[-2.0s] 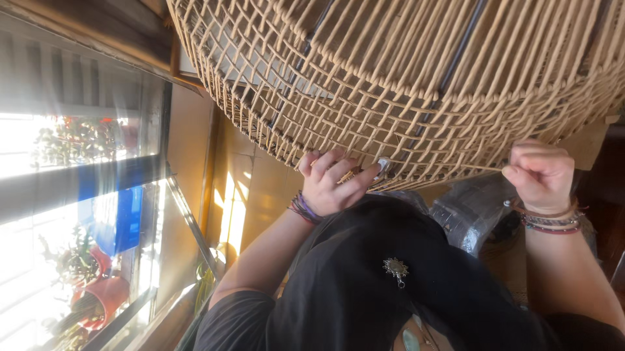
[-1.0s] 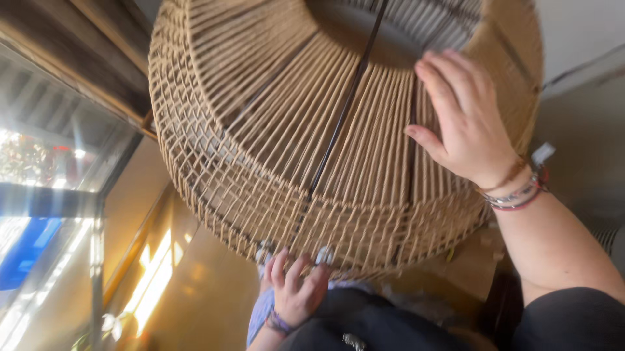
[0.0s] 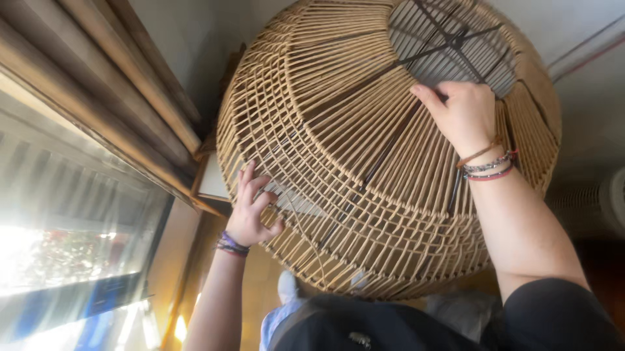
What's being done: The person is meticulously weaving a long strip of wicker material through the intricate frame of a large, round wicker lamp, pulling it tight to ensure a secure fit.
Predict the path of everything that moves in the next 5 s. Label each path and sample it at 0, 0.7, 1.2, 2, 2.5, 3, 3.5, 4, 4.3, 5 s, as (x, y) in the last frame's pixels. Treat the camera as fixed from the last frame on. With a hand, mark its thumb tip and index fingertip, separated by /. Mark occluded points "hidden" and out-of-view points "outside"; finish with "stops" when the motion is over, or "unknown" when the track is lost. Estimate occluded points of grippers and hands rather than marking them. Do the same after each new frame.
large round wicker lampshade: (386, 146) (385, 167) (383, 162) (375, 162) (373, 170) (365, 174) (372, 175) (374, 194) stops
long wicker strip: (301, 229) (301, 229) (301, 229) (301, 229) (294, 220) (302, 223) (322, 236) (441, 291) (511, 313) (527, 319)
left hand: (285, 219)/(275, 202) (291, 266)/(286, 258) (282, 244)/(275, 233) (296, 221)/(276, 187) (280, 209)/(271, 184) (277, 214)/(275, 183) (267, 206)/(273, 184) (425, 302)/(441, 279) (479, 320)/(478, 293) (433, 332)/(419, 334)
right hand: (415, 88)/(433, 105) (420, 136)/(436, 148) (431, 115)/(450, 129) (306, 248)/(314, 229) (309, 229)/(308, 229) (322, 245)/(336, 266) (352, 255)/(342, 255) (449, 304)/(438, 293) (522, 312)/(515, 304) (577, 322)/(574, 318)

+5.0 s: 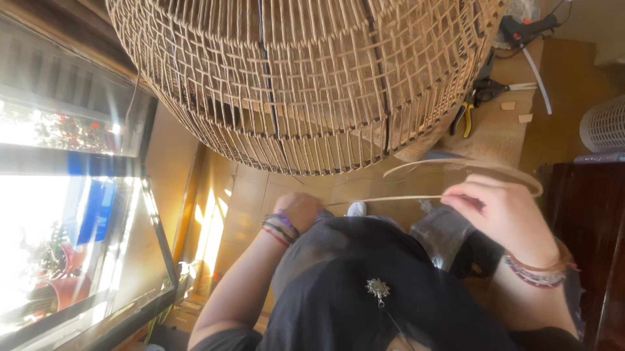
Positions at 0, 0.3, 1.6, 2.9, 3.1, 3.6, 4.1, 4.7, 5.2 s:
long wicker strip: (395, 198) (387, 205) (347, 183) (463, 195) (487, 184) outside (465, 174) (464, 172) (455, 154)
left hand: (322, 213)/(315, 216) (317, 212)/(312, 214) (332, 228)/(361, 213) (433, 198)/(440, 200) (421, 201)/(423, 188) (497, 193)/(499, 159) (402, 185)/(400, 180) (483, 187)/(482, 146) (435, 169)/(449, 154)
right hand: (446, 202)/(447, 198) (436, 212)/(437, 208) (354, 228)/(353, 235) (516, 183)/(513, 184) (535, 174)/(535, 175) (496, 177)/(497, 179) (534, 153)/(531, 156) (481, 164)/(485, 166) (467, 133)/(476, 127)

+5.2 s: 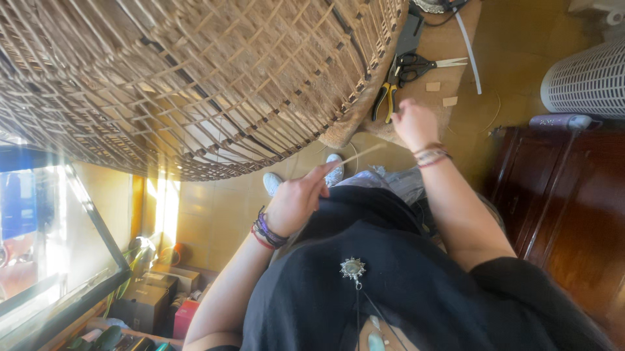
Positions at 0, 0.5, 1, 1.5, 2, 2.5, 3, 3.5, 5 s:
long wicker strip: (356, 156) (343, 154) (152, 198) outside outside outside outside outside outside
yellow and black pliers: (387, 96) (393, 117) (221, 217) (8, 245) outside outside (5, 169) outside (0, 164)
left hand: (319, 184)/(336, 165) (320, 156)/(328, 154) (134, 203)/(146, 196) outside outside outside outside outside outside
right hand: (390, 117)/(401, 110) (394, 137)/(402, 127) (242, 242)/(242, 224) (61, 266)/(64, 241) (24, 200)/(27, 188) outside (31, 200)/(47, 185) (13, 196)/(6, 178) (33, 192)/(30, 182)

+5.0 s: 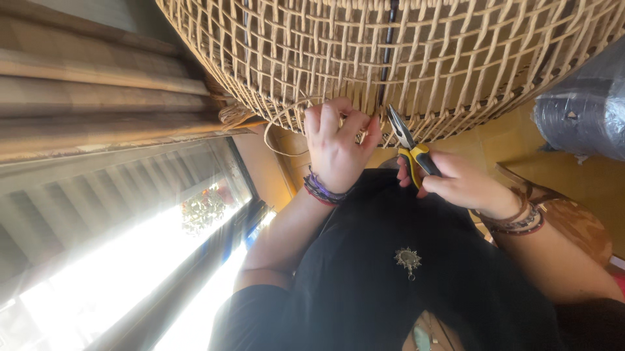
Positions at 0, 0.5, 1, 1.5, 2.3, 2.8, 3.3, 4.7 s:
long wicker strip: (278, 122) (278, 116) (427, 121) (288, 123) (281, 119) (290, 116) (292, 117) (294, 119)
yellow and black pliers: (413, 153) (411, 147) (516, 172) (455, 145) (522, 137) (477, 128) (521, 130) (522, 121)
left hand: (371, 114)/(362, 129) (379, 108)/(366, 122) (391, 121)/(388, 97) (405, 111)/(394, 125) (468, 133)/(463, 101) (440, 96)/(424, 108) (436, 105)/(426, 108) (465, 97)/(456, 103)
right hand: (422, 180)/(405, 176) (417, 175)/(404, 175) (530, 196)/(530, 174) (481, 170)/(454, 171) (539, 158)/(539, 137) (495, 149)/(470, 155) (550, 154)/(515, 157) (545, 137)/(516, 146)

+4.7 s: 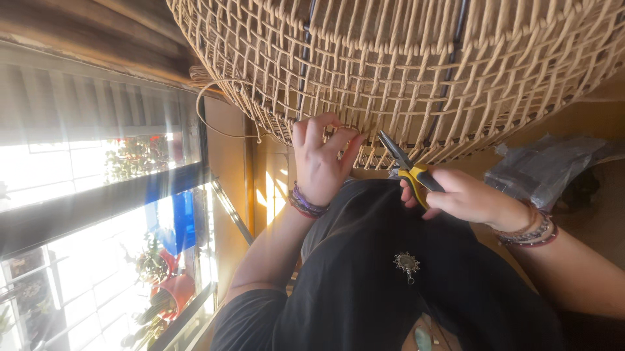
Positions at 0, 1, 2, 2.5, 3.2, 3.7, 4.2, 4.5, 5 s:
large round wicker lampshade: (391, 68) (391, 68) (423, 60) (465, 71) (465, 71) (443, 67) (419, 65) (456, 40) outside
long wicker strip: (210, 88) (220, 85) (408, 136) (453, 149) (432, 138) (429, 135) (428, 142) (475, 136) (560, 82)
yellow and black pliers: (412, 174) (438, 167) (495, 163) (516, 168) (467, 164) (462, 161) (491, 163) (602, 161) outside
left hand: (363, 131)/(354, 134) (397, 137)/(382, 146) (380, 146)/(370, 148) (464, 155)/(458, 152) (431, 138)/(419, 145) (434, 136)/(419, 143) (416, 149)/(403, 153) (405, 145)/(403, 153) (604, 110)/(590, 117)
right hand: (421, 192)/(402, 192) (452, 189)/(426, 186) (520, 176)/(523, 171) (528, 187)/(525, 180) (482, 188)/(459, 186) (469, 188)/(462, 174) (515, 175)/(518, 169) (621, 177)/(623, 160) outside

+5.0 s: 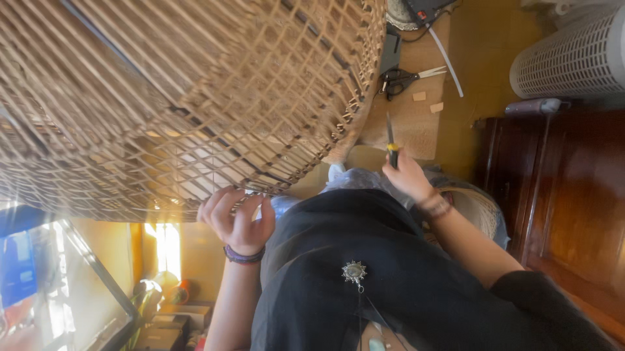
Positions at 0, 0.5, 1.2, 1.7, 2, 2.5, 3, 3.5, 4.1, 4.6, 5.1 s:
large round wicker lampshade: (186, 102) (182, 118) (135, 145) (162, 130) (172, 124) (165, 123) (152, 142) (135, 129) (140, 114) (138, 125) (164, 112)
long wicker strip: (337, 141) (285, 173) (144, 259) (194, 212) (206, 255) (215, 244) (193, 229) (223, 206) (164, 209) (145, 210) (135, 213)
yellow and black pliers: (392, 145) (378, 103) (354, 135) (354, 135) (354, 135) (354, 135) (354, 135) (354, 135) (354, 135) (354, 135) hidden
left hand: (266, 194)/(261, 199) (252, 225)/(249, 227) (106, 237)/(104, 224) (132, 226)/(124, 212) (134, 220)/(126, 208) (127, 220)/(122, 211) (142, 219)/(121, 213) (147, 217)/(125, 217) (126, 208)/(117, 221) (115, 213)/(113, 223) (122, 211)/(115, 219)
right hand: (382, 166)/(390, 158) (374, 118)/(390, 109) (124, 254)/(101, 244) (228, 277)/(253, 256) (164, 245)/(179, 228) (220, 232)/(183, 251) (176, 215)/(176, 217) (257, 222)/(262, 214) (167, 233)/(169, 206) (148, 222)/(152, 219) (136, 226)/(157, 227)

